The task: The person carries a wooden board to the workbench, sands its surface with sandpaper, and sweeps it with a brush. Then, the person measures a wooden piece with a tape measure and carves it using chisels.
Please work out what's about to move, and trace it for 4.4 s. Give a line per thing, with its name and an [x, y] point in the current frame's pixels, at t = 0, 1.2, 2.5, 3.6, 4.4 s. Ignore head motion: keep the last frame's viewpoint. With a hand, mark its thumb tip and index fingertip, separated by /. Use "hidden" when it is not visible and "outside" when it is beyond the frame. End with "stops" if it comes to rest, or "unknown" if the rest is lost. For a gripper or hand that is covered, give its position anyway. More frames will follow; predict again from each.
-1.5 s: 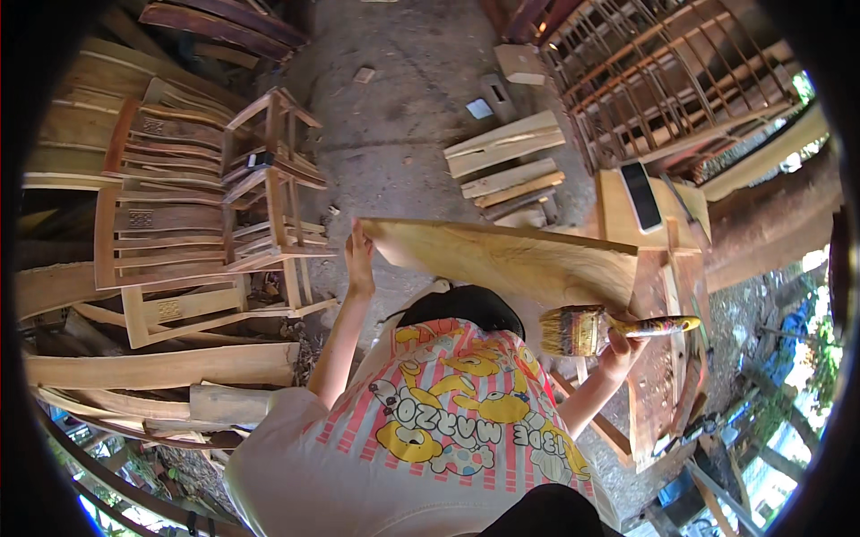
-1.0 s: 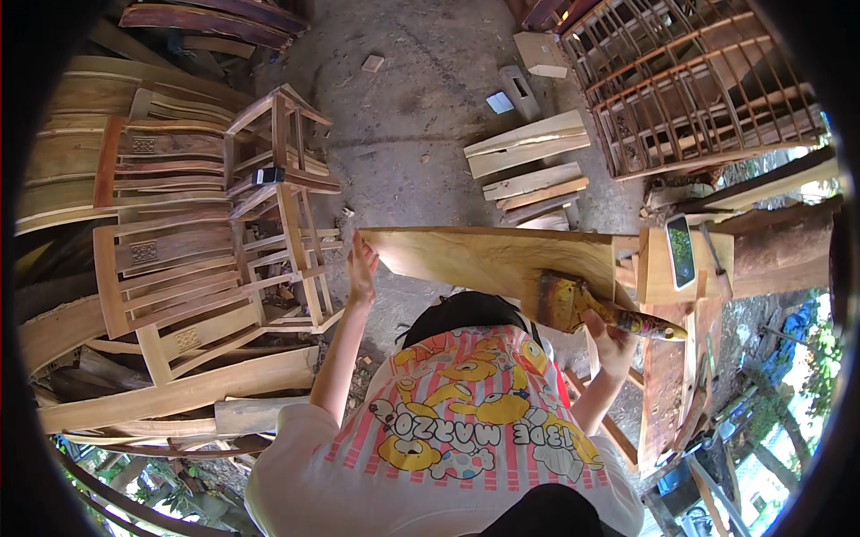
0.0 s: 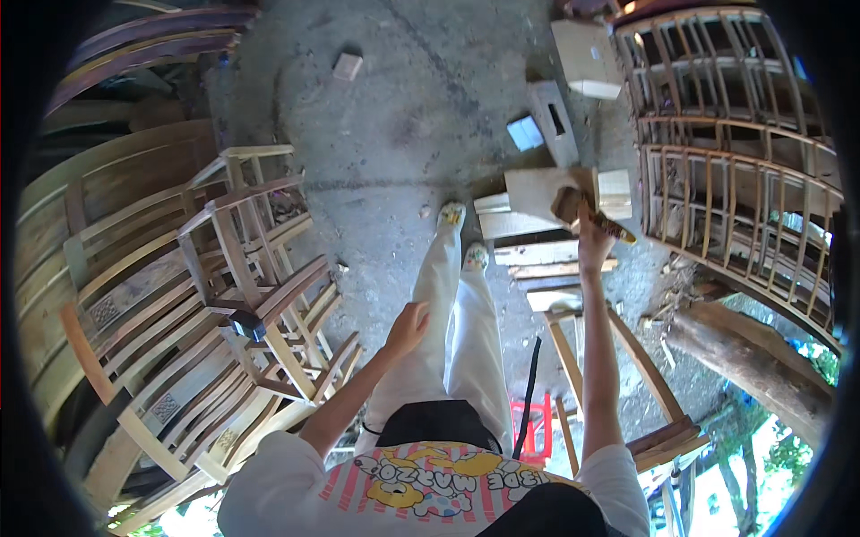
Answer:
wide wooden board: [548, 196] [559, 169] [531, 180] stops
yellow-handled paintbrush: [589, 215] [625, 182] [513, 367] [505, 379] [448, 418]
left hand: [428, 314]/[422, 304] [446, 289]/[450, 284] [354, 232]/[355, 236] [370, 213]/[370, 212] [485, 240]/[475, 237]
right hand: [577, 211]/[583, 211] [616, 174]/[623, 177] [507, 356]/[512, 363] [491, 366]/[488, 374] [442, 413]/[440, 412]

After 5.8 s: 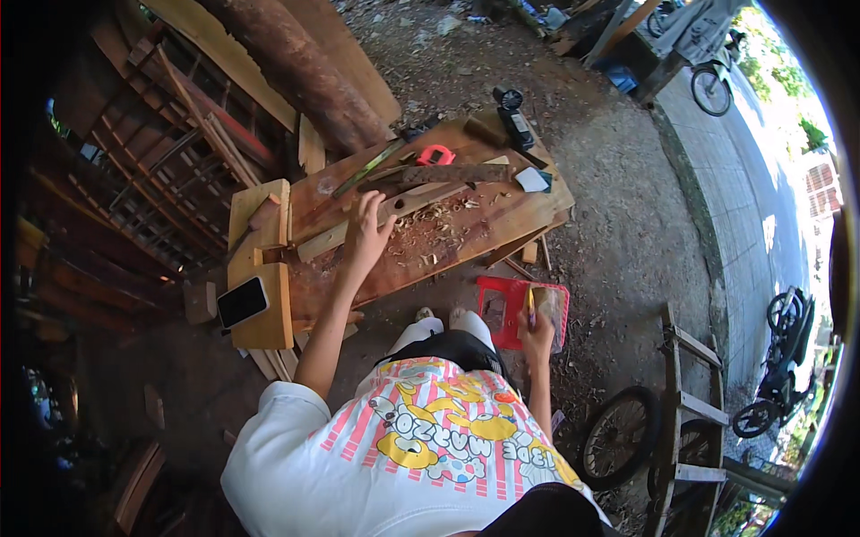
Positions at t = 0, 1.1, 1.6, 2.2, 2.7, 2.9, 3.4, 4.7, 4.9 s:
yellow-handled paintbrush: [533, 309] [466, 150] [513, 154] [451, 262] [554, 223] [587, 212] [483, 247] [287, 329] [379, 270]
long wooden strip with a hole: [387, 212] [411, 252] [421, 266] [422, 265] [427, 261] [427, 260] [423, 262] stops
dark rough wood piece: [453, 175] [456, 141] [475, 155] stops
left hand: [394, 216]/[382, 196] [375, 277]/[357, 248] [393, 292]/[374, 269] [401, 288]/[384, 268] [400, 286]/[382, 271] [399, 286]/[381, 270] [399, 285]/[382, 271] [271, 327]/[283, 324] [364, 264]/[381, 268]
right hand: [521, 315]/[526, 319] [479, 159]/[486, 148] [505, 166]/[509, 158] [433, 260]/[431, 260] [543, 214]/[540, 222] [576, 202]/[571, 206] [467, 244]/[465, 238] [487, 256]/[484, 241] [469, 267]/[466, 255]

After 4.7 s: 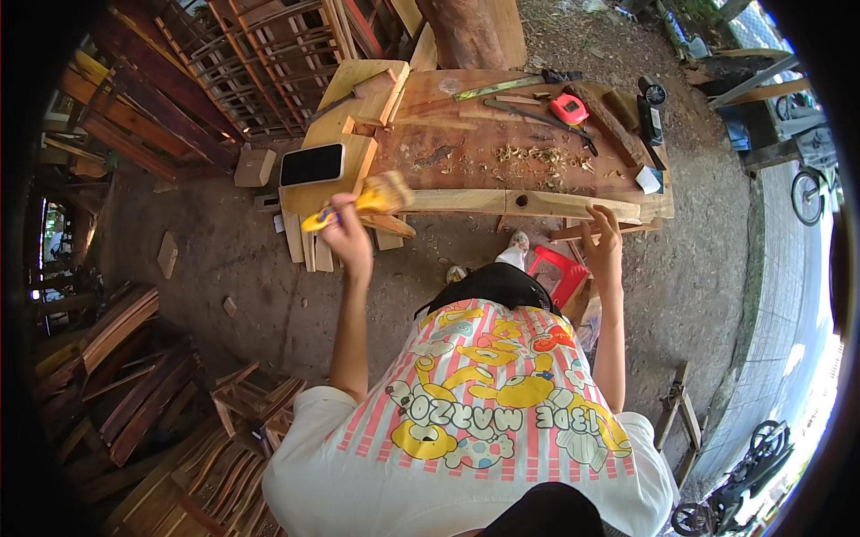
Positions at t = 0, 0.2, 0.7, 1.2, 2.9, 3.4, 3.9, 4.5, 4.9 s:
yellow-handled paintbrush: [357, 205] [483, 184] [346, 210] [529, 199] [642, 209] [413, 210] [395, 209] [648, 233] [661, 227]
left hand: [341, 197]/[355, 200] [472, 172]/[484, 184] [326, 201]/[342, 206] [537, 202]/[526, 193] [420, 211]/[413, 192] [441, 218]/[426, 192] [408, 210]/[403, 204] [495, 224]/[493, 191] [451, 210]/[452, 191]
right hand: [584, 223]/[588, 207] [564, 225]/[565, 212] [572, 233]/[572, 222] [509, 213]/[515, 201] [631, 205]/[637, 204] [440, 216]/[443, 184] [522, 220]/[526, 196] [668, 240]/[661, 241] [675, 236]/[673, 230]

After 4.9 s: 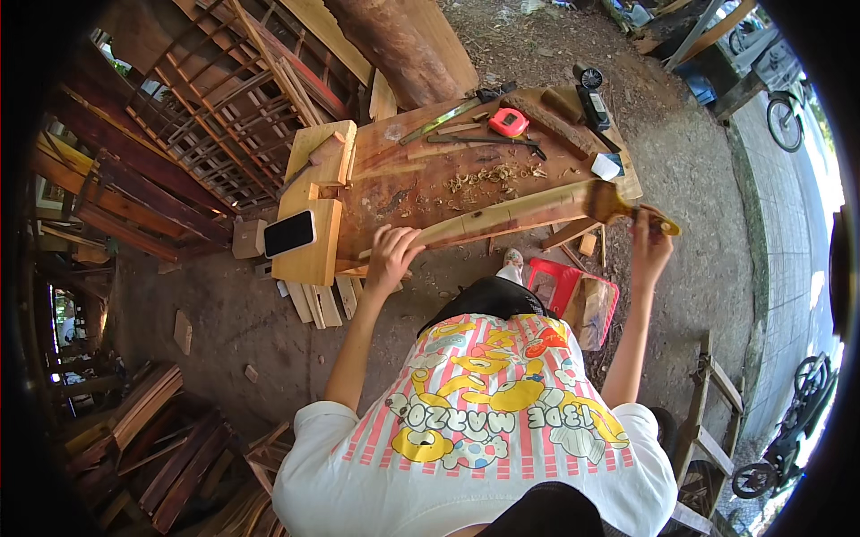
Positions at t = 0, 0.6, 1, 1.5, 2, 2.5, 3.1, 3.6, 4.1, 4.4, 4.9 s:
yellow-handled paintbrush: [625, 208] [530, 197] [653, 182] [459, 232] [370, 241] [421, 217] [352, 220] [439, 204] [581, 208] [644, 211] [484, 205]
long wooden strip with a hole: [486, 220] [488, 212] [501, 208] [502, 219] [489, 215] [482, 207] [473, 204] [476, 205] [476, 205] [475, 206] [483, 206]
left hand: [421, 248]/[416, 230] [415, 234]/[412, 221] [417, 233]/[413, 218] [472, 239]/[460, 210] [390, 229]/[388, 221] [445, 213]/[444, 201] [367, 212]/[367, 203] [455, 203]/[450, 182] [497, 219]/[487, 187] [434, 223]/[424, 205] [431, 223]/[422, 205]
right hand: [641, 213]/[639, 207] [549, 191]/[545, 197] [643, 180]/[649, 178] [464, 243]/[465, 222] [525, 219]/[525, 192] [532, 205]/[530, 195] [525, 195]/[530, 193] [519, 204]/[520, 188] [571, 204]/[571, 197] [631, 202]/[631, 200] [477, 217]/[478, 202]

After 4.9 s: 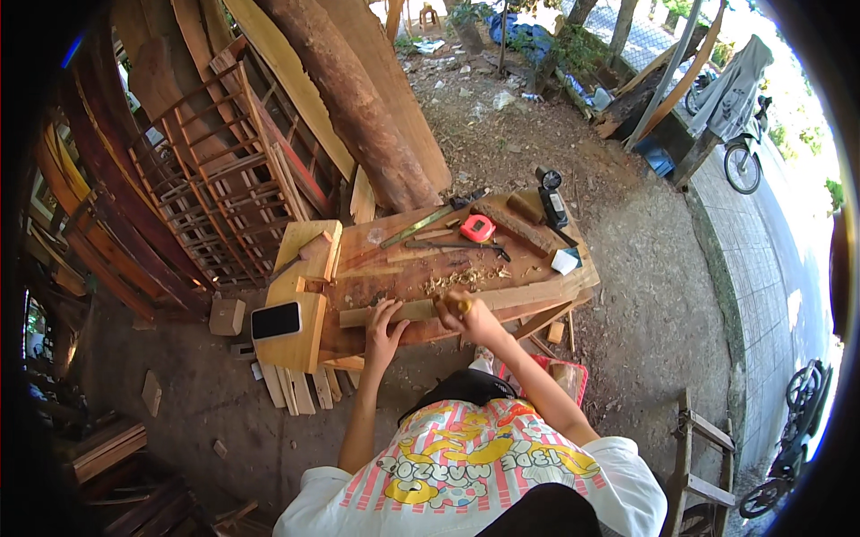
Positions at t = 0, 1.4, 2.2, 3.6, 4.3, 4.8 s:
yellow-handled paintbrush: [454, 306] [511, 208] [529, 223] stops
red and yellow tape measure: [477, 228] [477, 228] [470, 228] [449, 336] [472, 343] [510, 325]
left hand: [407, 320]/[399, 304] [407, 321]/[398, 304] [406, 321]/[398, 304] [448, 343]/[450, 331] [451, 346]/[454, 339] [432, 334]/[433, 332]
right hand: [448, 315]/[450, 302] [504, 214]/[510, 201] [470, 242]/[478, 218] [455, 353]/[465, 303] [471, 354]/[473, 332] [510, 326]/[513, 313]

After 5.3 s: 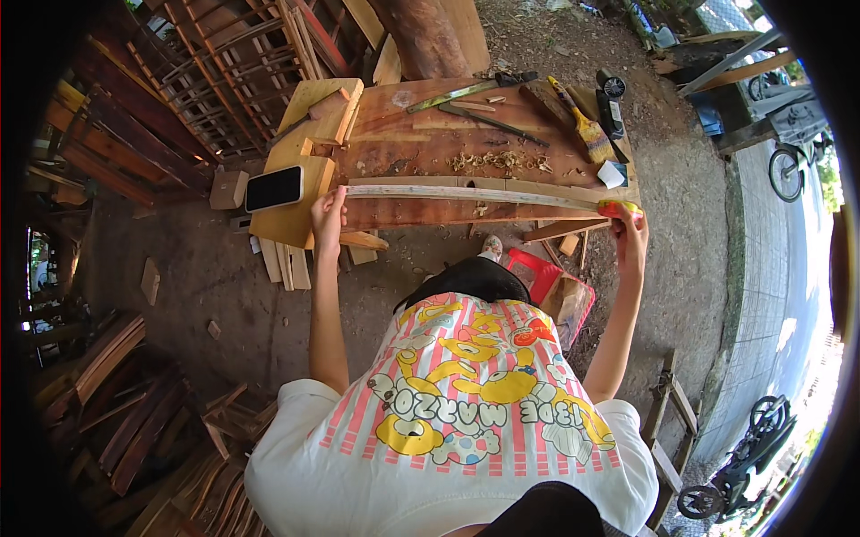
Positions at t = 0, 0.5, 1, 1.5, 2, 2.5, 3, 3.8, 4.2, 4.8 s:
red and yellow tape measure: [619, 211] [629, 204] [621, 202] [622, 202] [621, 200] [621, 200] [620, 201] [630, 201] [625, 199] [616, 249]
left hand: [344, 187]/[349, 192] [341, 187]/[338, 193] [351, 187]/[345, 192] [349, 194]/[347, 190] [349, 193]/[345, 190] [348, 194]/[344, 192] [348, 193]/[343, 192] [346, 190]/[345, 196] [343, 185]/[341, 192] [362, 154]/[365, 152]
right hand: [622, 207]/[624, 204] [630, 197]/[636, 202] [621, 196]/[624, 200] [616, 194]/[622, 196] [617, 193]/[623, 194] [619, 192]/[623, 194] [619, 192]/[624, 195] [628, 193]/[635, 197] [622, 191]/[628, 195] [615, 245]/[616, 238]

